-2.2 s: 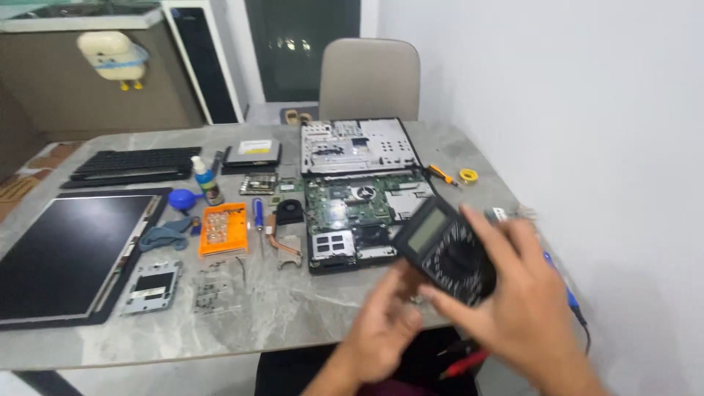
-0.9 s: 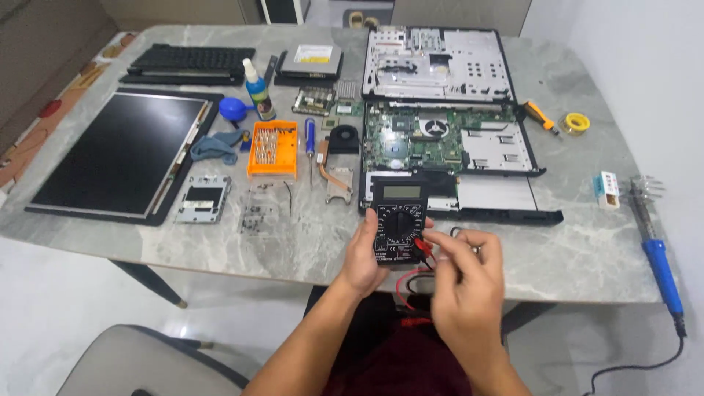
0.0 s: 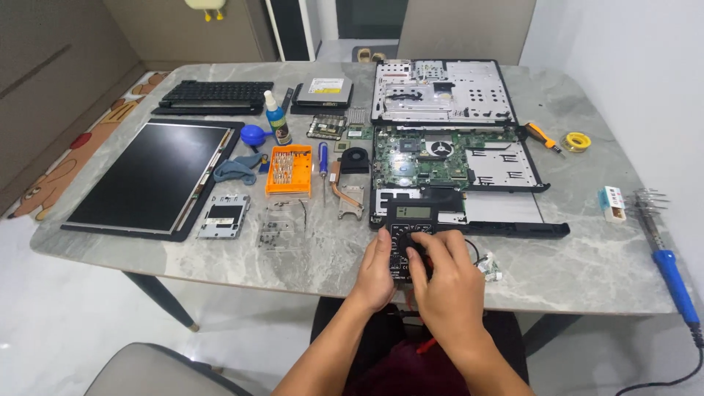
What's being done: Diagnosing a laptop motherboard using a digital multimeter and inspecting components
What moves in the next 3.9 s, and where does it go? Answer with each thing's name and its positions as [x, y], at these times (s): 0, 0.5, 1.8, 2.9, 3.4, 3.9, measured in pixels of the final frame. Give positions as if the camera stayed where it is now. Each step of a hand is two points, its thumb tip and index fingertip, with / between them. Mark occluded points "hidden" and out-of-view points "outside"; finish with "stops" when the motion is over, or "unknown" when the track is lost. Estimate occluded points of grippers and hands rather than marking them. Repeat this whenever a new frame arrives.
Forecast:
right hand: [411, 251]/[415, 237] [413, 251]/[413, 235] [416, 255]/[407, 242] [425, 253]/[416, 251] [506, 263]/[504, 260] [571, 276]/[560, 264]

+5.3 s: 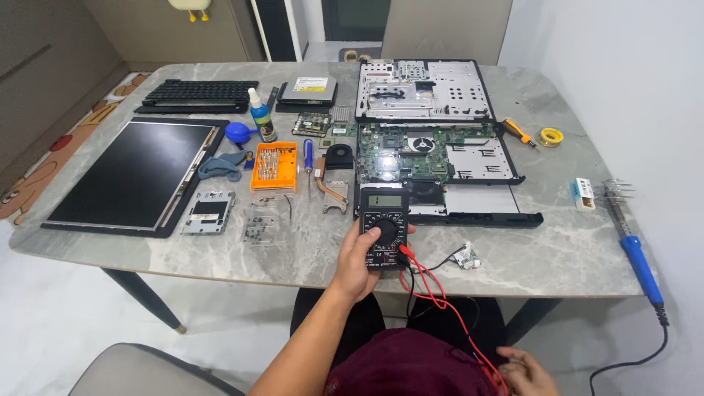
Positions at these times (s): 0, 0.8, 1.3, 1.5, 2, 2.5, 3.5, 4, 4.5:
black digital multimeter: [384, 229] [381, 226] [385, 228] [385, 231] [383, 228] [349, 231] [338, 242] [451, 166] [479, 178]
red test probe: [494, 379] [497, 365] [451, 273] [400, 242] [371, 236] hidden [430, 235] hidden hidden
black test probe: hidden [482, 349] hidden hidden hidden [511, 279] [526, 306] hidden hidden
left hand: [379, 229]/[392, 217] [376, 228]/[390, 216] [358, 220]/[400, 222] [357, 220]/[389, 213] [359, 220]/[382, 207] [327, 230]/[327, 220] [325, 236]/[309, 202] [439, 159]/[433, 131] [473, 171]/[465, 145]
right hand: [507, 366]/[499, 351] [495, 373]/[490, 351] [451, 282]/[433, 260] [401, 248]/[392, 231] [384, 238]/[378, 232] [581, 218]/[560, 210] [604, 237]/[584, 254] unknown

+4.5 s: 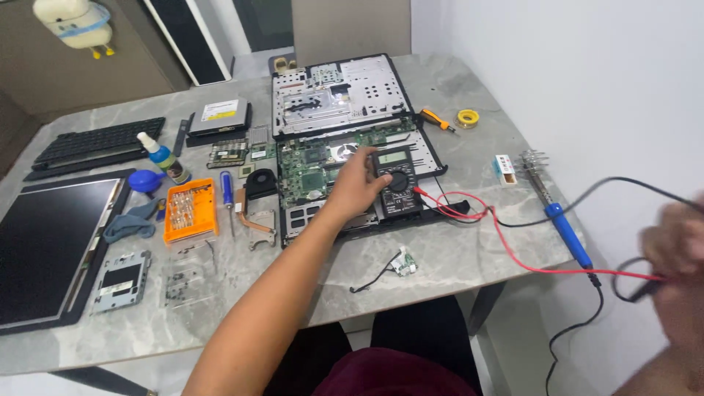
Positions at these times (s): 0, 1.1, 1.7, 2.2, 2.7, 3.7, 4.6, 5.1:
red test probe: hidden [506, 274] [581, 308] [539, 305] [482, 301] [459, 239] [518, 305] [475, 393]
black test probe: hidden hidden [519, 300] [498, 286] [476, 281] [530, 255] [532, 300] [505, 367]
left hand: [390, 176]/[378, 150] [492, 288]/[498, 253] [513, 315]/[517, 281] [490, 291]/[493, 284] [466, 274]/[471, 277] [471, 241]/[477, 232] [481, 263]/[481, 269] [526, 290]/[527, 281]

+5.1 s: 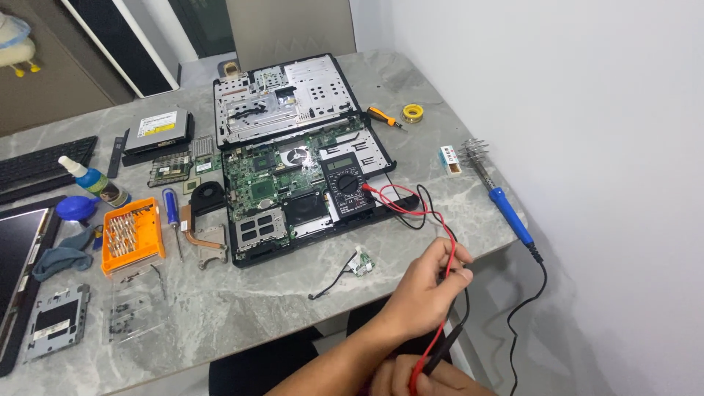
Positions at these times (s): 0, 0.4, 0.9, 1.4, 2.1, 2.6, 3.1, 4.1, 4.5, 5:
red test probe: [416, 379] [437, 325] [413, 274] [404, 244] [358, 239] [313, 249] [300, 244] [264, 239] [274, 262] [268, 266]
black test probe: [442, 350] [505, 312] [469, 293] [447, 256] [398, 231] [352, 253] [379, 251] [340, 234] [325, 237] [331, 244]
small circuit board with black cable: [361, 262] [361, 262] [344, 263] [327, 263] [294, 257] stops
left hand: [466, 271]/[467, 263] [404, 267]/[417, 247] [371, 286]/[372, 272] [297, 279]/[305, 264] [263, 264]/[275, 250] [295, 261]/[290, 249] [297, 254]/[301, 247] [273, 244]/[272, 239] [278, 259]/[279, 253] [272, 266]/[270, 259]
right hand: [419, 380]/outside [468, 312]/[431, 319] [422, 274]/[414, 272] [403, 248]/[410, 244] [358, 242]/[361, 237] [316, 256]/[311, 253] [347, 257]/[360, 248] [325, 240]/[327, 234] [310, 248]/[307, 242] [316, 255]/[316, 250]

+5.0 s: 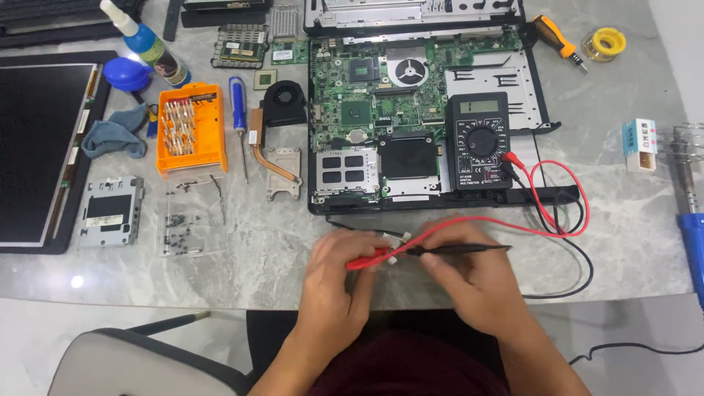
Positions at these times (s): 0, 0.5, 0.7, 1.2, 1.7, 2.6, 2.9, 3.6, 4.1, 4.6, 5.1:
red test probe: [368, 260] [374, 286] [373, 287] [365, 290] [407, 135] [365, 45] [365, 41] [301, 125] [276, 165] [280, 172] [275, 173]
black test probe: [456, 249] [428, 277] [420, 283] [404, 286] [526, 198] [460, 112] [456, 115] [421, 149] [387, 177] [389, 167] [388, 167]
small circuit board with black cable: [396, 244] [383, 262] [372, 259] [369, 266] [447, 162] [396, 92] [392, 99] [350, 157] [325, 180] [329, 174] [330, 176]
left hand: [372, 260]/[375, 253] [376, 289]/[380, 277] [376, 291]/[379, 276] [368, 298]/[368, 284] [417, 159]/[419, 117] [376, 51]/[367, 43] [378, 52]/[381, 52] [310, 134]/[306, 137] [285, 173]/[279, 161] [298, 177]/[274, 160] [294, 177]/[268, 161]
right hand: [430, 256]/[432, 249] [396, 265]/[393, 239] [393, 271]/[390, 253] [383, 270]/[384, 265] [466, 168]/[476, 178] [413, 103]/[424, 90] [405, 112]/[418, 102] [369, 154]/[373, 139] [341, 193]/[339, 180] [345, 180]/[343, 169] [346, 178]/[343, 168]

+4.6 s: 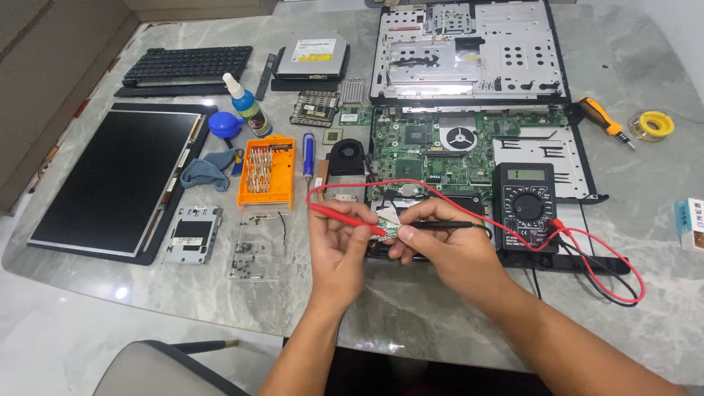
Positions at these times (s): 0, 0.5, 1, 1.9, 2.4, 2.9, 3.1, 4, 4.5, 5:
black test probe: [442, 224] [441, 224] [442, 224] [443, 224] [442, 223] [444, 222] [444, 221] [442, 221] [456, 218] [472, 199]
right hand: [402, 232]/[400, 221] [403, 230]/[400, 221] [403, 230]/[400, 222] [404, 230]/[400, 220] [404, 230]/[401, 221] [405, 227]/[404, 224] [405, 226]/[405, 223] [404, 228]/[403, 222] [421, 209]/[400, 211] [432, 210]/[439, 207]

